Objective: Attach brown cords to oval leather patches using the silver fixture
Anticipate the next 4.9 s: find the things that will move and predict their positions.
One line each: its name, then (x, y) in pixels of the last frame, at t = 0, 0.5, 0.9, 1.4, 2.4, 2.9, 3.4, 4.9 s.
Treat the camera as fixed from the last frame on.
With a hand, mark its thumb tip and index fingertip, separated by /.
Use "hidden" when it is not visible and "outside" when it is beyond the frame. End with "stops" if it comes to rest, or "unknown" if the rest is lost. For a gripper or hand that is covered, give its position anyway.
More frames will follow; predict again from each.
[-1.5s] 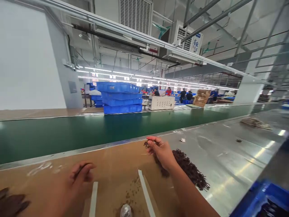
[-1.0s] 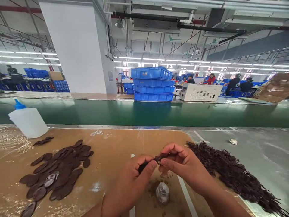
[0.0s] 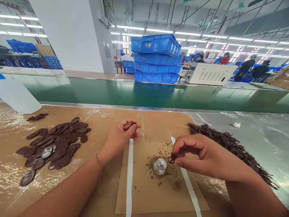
small brown cord piece: (173, 157) (172, 156) (167, 156) (165, 156) (165, 154) (165, 151) (164, 155) (159, 162)
brown oval patch: (129, 127) (132, 125) stops
left hand: (138, 123)/(136, 123) (136, 127)/(135, 120) (137, 127)/(133, 120) (138, 128)/(133, 120) (138, 128)/(132, 121) (139, 128)/(133, 120) stops
right hand: (175, 163)/(172, 158) (172, 161)/(167, 154) (169, 161)/(164, 154) (168, 164)/(164, 156) (167, 163)/(165, 155) (168, 158)/(167, 151) (163, 161)/(162, 153) (163, 166)/(155, 163)

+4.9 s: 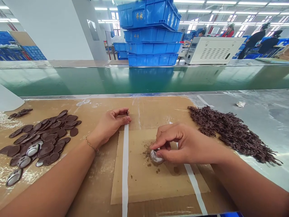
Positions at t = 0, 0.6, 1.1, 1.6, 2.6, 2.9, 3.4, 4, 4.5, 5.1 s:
small brown cord piece: (155, 151) (166, 130) (166, 123) (162, 126) (156, 134) (156, 135) (157, 133) (153, 134) (151, 137) (151, 139)
brown oval patch: (127, 113) (131, 113) (149, 127) (152, 131) (151, 133) (152, 135) (152, 134) (148, 137) (147, 141) (147, 142)
left hand: (134, 118)/(130, 110) (136, 118)/(131, 109) (153, 137)/(150, 118) (155, 141)/(154, 120) (154, 141)/(154, 124) (155, 140)/(154, 125) (156, 138)/(160, 123) (155, 142)/(153, 131) (156, 141)/(147, 133) (157, 141)/(149, 132)
right hand: (160, 155)/(151, 152) (163, 127)/(159, 122) (169, 122)/(166, 117) (164, 128)/(160, 122) (162, 137)/(155, 130) (160, 138)/(154, 134) (156, 134)/(151, 129) (155, 138)/(157, 139) (155, 143)/(156, 143) (154, 144)/(155, 142)

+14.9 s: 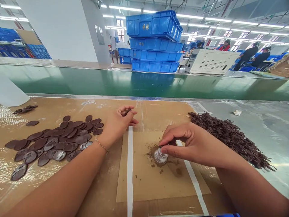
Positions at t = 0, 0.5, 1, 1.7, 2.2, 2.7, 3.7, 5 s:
small brown cord piece: (166, 146) (164, 148) (164, 149) (164, 145) (162, 147) (169, 135) (167, 131) (170, 128)
brown oval patch: (126, 112) (123, 111) (123, 112) (121, 111) (124, 112) (128, 114) hidden (143, 119)
left hand: (135, 111)/(134, 109) (131, 109)/(132, 108) (132, 111)/(132, 109) (131, 109)/(131, 107) (126, 106)/(126, 103) (136, 113)/(132, 108) (138, 114)/(136, 112) (150, 123)/(144, 116)
right hand: (162, 151)/(160, 151) (161, 155)/(160, 155) (160, 154)/(160, 155) (159, 148)/(160, 147) (157, 151)/(158, 151) (166, 132)/(167, 129) (163, 125)/(163, 127) (168, 124)/(168, 126)

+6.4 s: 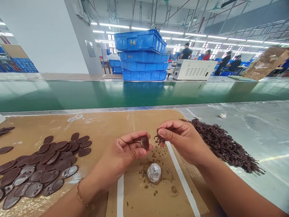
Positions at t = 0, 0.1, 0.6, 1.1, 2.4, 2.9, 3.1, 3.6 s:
small brown cord piece: (159, 139) (159, 139) (155, 146) (151, 147) (150, 148) (150, 147) (150, 148) (147, 149)
brown oval patch: (145, 143) (147, 145) (149, 147) (147, 146) (148, 148) (147, 147) (147, 148) (143, 150)
left hand: (149, 149)/(149, 133) (151, 152)/(150, 134) (153, 154)/(154, 136) (153, 153)/(153, 138) (152, 153)/(151, 140) (150, 151)/(148, 141) (151, 151)/(149, 141) (151, 150)/(143, 145)
right hand: (159, 134)/(158, 131) (158, 134)/(157, 132) (155, 140)/(156, 138) (152, 144)/(152, 141) (150, 146)/(148, 144) (147, 142)/(147, 140) (146, 142)/(147, 140) (146, 142)/(148, 143)

